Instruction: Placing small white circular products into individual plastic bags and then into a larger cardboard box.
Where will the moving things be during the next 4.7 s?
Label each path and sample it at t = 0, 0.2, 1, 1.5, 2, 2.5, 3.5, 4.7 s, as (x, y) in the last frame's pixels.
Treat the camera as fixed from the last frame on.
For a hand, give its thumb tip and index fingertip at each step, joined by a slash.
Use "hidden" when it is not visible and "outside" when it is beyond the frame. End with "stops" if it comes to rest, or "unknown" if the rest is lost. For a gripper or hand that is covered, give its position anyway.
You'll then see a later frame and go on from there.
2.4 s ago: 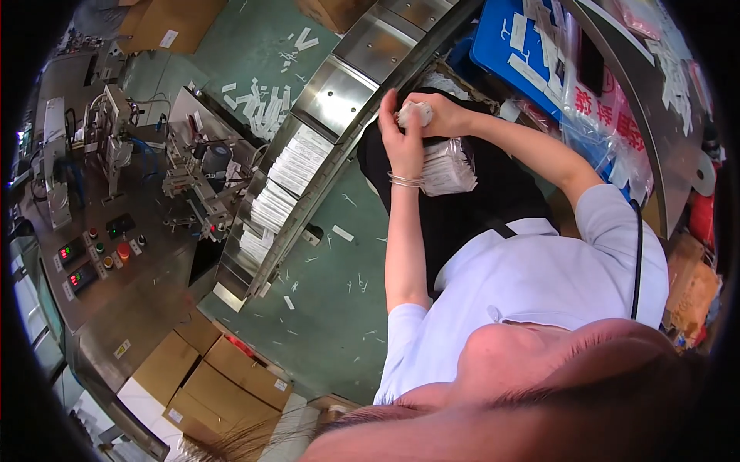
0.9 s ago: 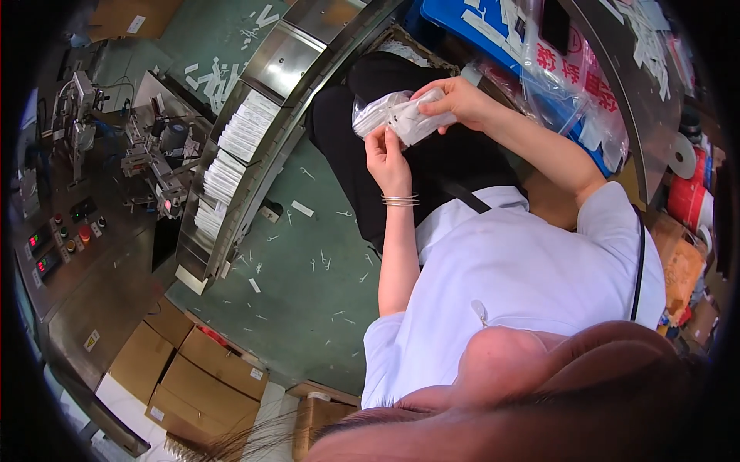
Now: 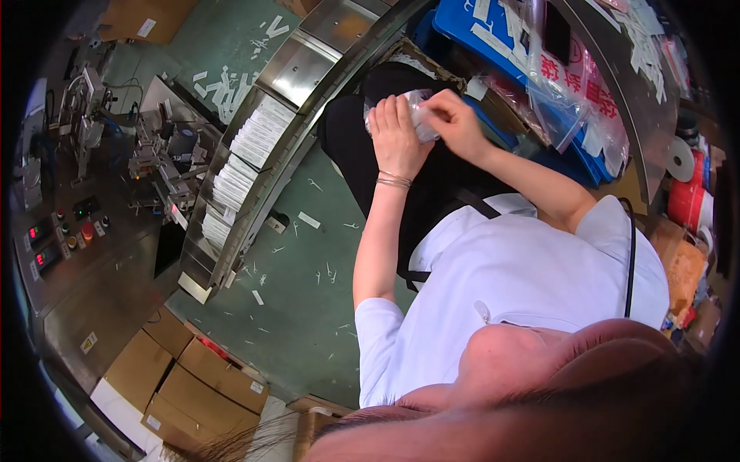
clear plastic bag of white packets: (407, 114) (398, 117) (409, 135) (399, 127) (388, 129) (395, 125) (404, 120) (411, 112)
left hand: (426, 131)/(407, 97) (431, 119)/(412, 93) (385, 130)/(380, 124) (408, 142)/(404, 133) (403, 136)/(400, 126) (370, 100)/(366, 94) (378, 93)/(376, 90) (439, 143)/(451, 130)
right hand: (428, 119)/(426, 107) (414, 128)/(410, 116) (445, 157)/(439, 152) (414, 154)/(411, 146) (406, 148)/(402, 138) (416, 147)/(417, 144) (428, 149)/(433, 142) (439, 136)/(443, 137)

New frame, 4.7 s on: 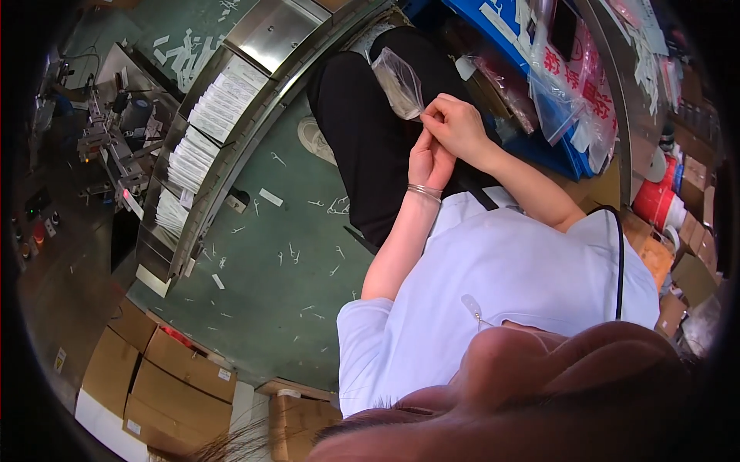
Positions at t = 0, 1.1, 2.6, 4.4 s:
clear plastic bag of white packets: (400, 85) (401, 87) (430, 75) (522, 273)
left hand: (428, 122)/(442, 109) (431, 119)/(440, 117) (392, 71)/(380, 60) (383, 101)/(363, 94)
right hand: (430, 115)/(434, 116) (404, 73)/(406, 74) (432, 77)/(436, 39) (527, 262)/(523, 252)

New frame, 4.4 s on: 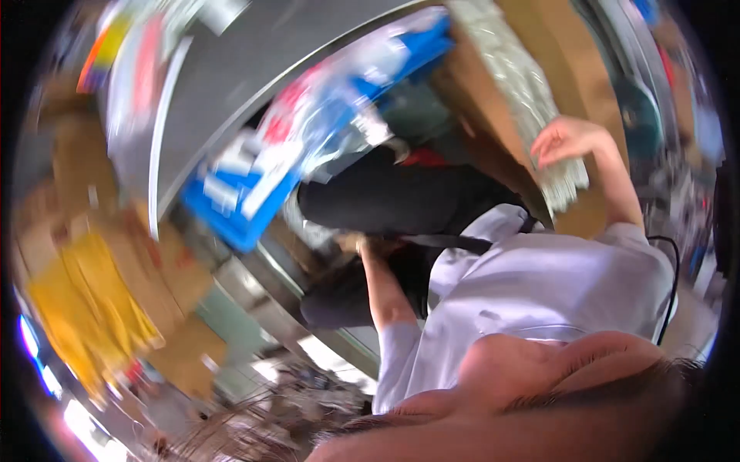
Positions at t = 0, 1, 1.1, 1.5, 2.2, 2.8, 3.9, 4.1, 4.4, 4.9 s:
clear plastic zip bag: hidden (327, 297) (333, 305) (338, 315) (331, 310) (332, 317) (324, 329) (331, 325) (344, 312) (341, 314)
left hand: (355, 217)/(347, 224) (334, 288)/(330, 279) (341, 292)/(337, 284) (344, 290)/(346, 288) (331, 286)/(338, 284) (338, 295)/(344, 294) (335, 305)/(343, 302) (340, 307)/(348, 306) (337, 299)/(345, 297) (349, 286)/(349, 286)
right hand: (552, 168)/(541, 160) (328, 278)/(324, 273) (335, 286)/(329, 283) (345, 296)/(342, 289) (331, 285)/(333, 278) (336, 290)/(334, 284) (345, 301)/(336, 311) (334, 291)/(321, 308) (332, 354)/(303, 333) (336, 342)/(307, 322)

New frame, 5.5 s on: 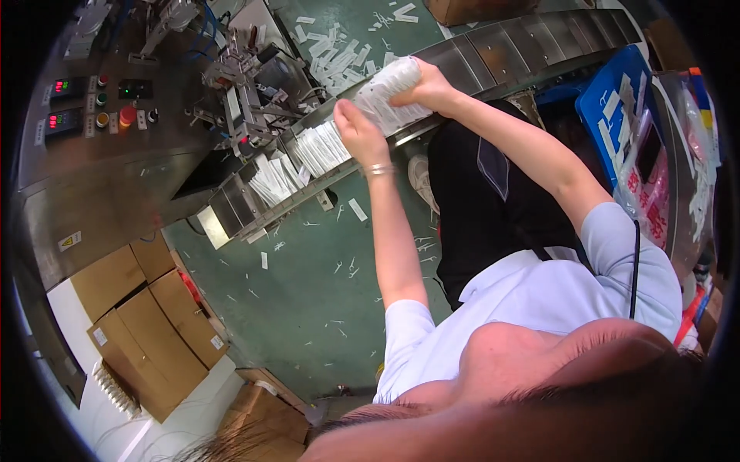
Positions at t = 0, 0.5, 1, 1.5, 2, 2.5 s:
clear plastic zip bag: (494, 165) (494, 165) (494, 157) (495, 150) stops
large bundle of white packets: (385, 90) (432, 80) (537, 122) (525, 147) (516, 163) (498, 150)
left hand: (344, 103)/(357, 103) (382, 76)/(418, 57) (487, 114)/(519, 97) (501, 165)/(491, 153) (499, 161)/(499, 159) (510, 167)/(507, 161)
right hand: (394, 103)/(393, 79) (426, 105)/(433, 58) (532, 148)/(533, 101) (528, 171)/(523, 127) (523, 166)/(517, 146) (512, 165)/(504, 147)

